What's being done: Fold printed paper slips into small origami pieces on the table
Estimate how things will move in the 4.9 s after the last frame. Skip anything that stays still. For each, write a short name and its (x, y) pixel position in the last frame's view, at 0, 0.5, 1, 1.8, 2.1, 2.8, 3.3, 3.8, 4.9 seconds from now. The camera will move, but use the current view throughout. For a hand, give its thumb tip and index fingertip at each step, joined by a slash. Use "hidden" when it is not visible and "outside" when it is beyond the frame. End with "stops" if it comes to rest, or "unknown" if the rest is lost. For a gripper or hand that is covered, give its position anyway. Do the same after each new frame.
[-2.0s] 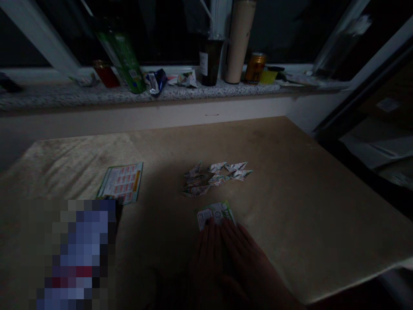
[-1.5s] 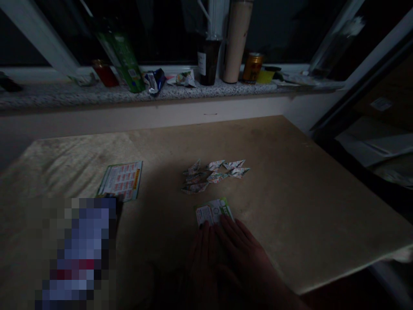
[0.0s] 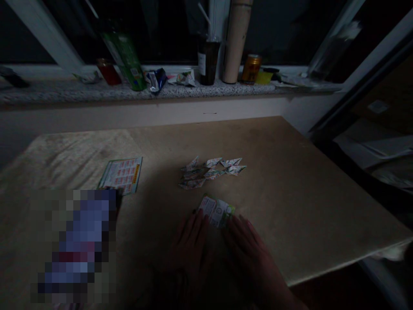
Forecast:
green and white printed paper slip: (215, 213) (216, 218) (216, 220) (216, 221) (215, 220) (215, 211) stops
left hand: (211, 246)/(208, 219) (204, 229)/(210, 208) (209, 238)/(215, 218) (209, 247)/(213, 217) (211, 239)/(213, 218) (214, 254)/(215, 221) (212, 240)/(211, 215) (216, 229)/(211, 210) (219, 236)/(213, 212)
right hand: (230, 254)/(222, 233) (231, 249)/(215, 228) (230, 243)/(217, 219) (230, 240)/(217, 222) (229, 241)/(217, 225) (222, 207)/(221, 212) (219, 203)/(219, 206) (219, 201)/(215, 204) (217, 200)/(219, 200)

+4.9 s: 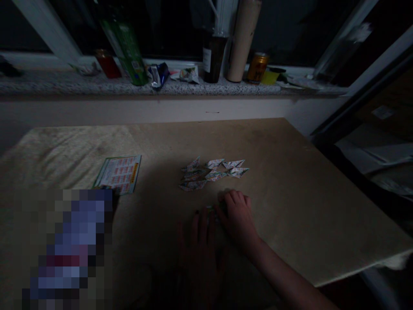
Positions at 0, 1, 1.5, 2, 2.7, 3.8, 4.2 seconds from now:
left hand: (219, 241)/(213, 216) (213, 255)/(211, 225) (210, 258)/(211, 228) (211, 261)/(211, 232) (212, 262)/(213, 233) (218, 261)/(214, 232) (227, 254)/(217, 218)
right hand: (218, 203)/(220, 203) (223, 251)/(216, 224) (219, 253)/(211, 227) (217, 254)/(210, 228) (221, 252)/(214, 227) (234, 241)/(227, 223) (234, 243)/(226, 224)

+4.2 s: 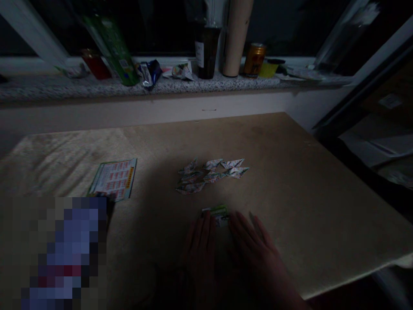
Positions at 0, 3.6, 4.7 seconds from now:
right hand: (235, 247)/(227, 228) (226, 235)/(210, 222) (227, 237)/(219, 232)

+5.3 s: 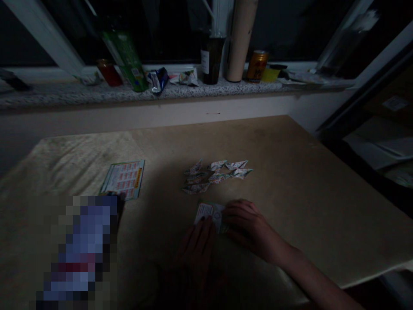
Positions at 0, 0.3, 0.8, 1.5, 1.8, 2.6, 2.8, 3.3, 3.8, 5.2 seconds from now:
right hand: (228, 233)/(223, 225) (223, 218)/(227, 216) (220, 211)/(223, 208) (219, 207)/(220, 206) (218, 208)/(220, 206) (219, 207)/(218, 206) (218, 208)/(219, 207) (220, 209)/(218, 207) (224, 244)/(213, 224) (228, 247)/(217, 224)

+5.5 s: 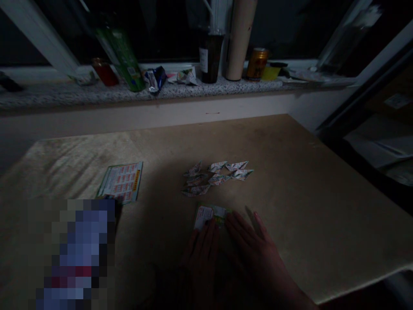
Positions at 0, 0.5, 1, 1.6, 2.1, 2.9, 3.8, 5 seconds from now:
green and white printed paper slip: (212, 218) (214, 217) (219, 216) (216, 217) (214, 214) (212, 217) (222, 217) (221, 222)
left hand: (234, 273)/(222, 230) (239, 274)/(221, 221) (229, 251)/(220, 211) (226, 248)/(216, 208) (219, 242)/(217, 216) (209, 233)/(217, 224) (221, 245)/(224, 215) (226, 251)/(222, 214)
right hand: (233, 249)/(224, 224) (235, 243)/(221, 223) (231, 251)/(220, 222) (231, 249)/(218, 228) (232, 250)/(217, 227) (231, 231)/(218, 223) (231, 215)/(225, 212) (234, 245)/(224, 221)

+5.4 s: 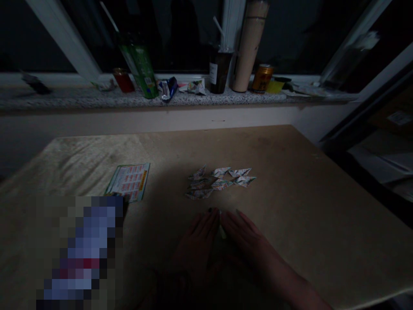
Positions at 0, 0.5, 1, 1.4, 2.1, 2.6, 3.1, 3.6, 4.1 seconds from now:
left hand: (225, 257)/(221, 219) (216, 247)/(213, 211) (211, 242)/(214, 211) (210, 239)/(214, 213) (215, 264)/(214, 232) (217, 270)/(214, 234) stops
right hand: (232, 251)/(220, 222) (228, 258)/(213, 228) (225, 263)/(213, 227) (224, 262)/(212, 226) (222, 271)/(212, 226) (225, 241)/(218, 216) (221, 233)/(218, 212) (219, 238)/(217, 212) (225, 253)/(218, 223)

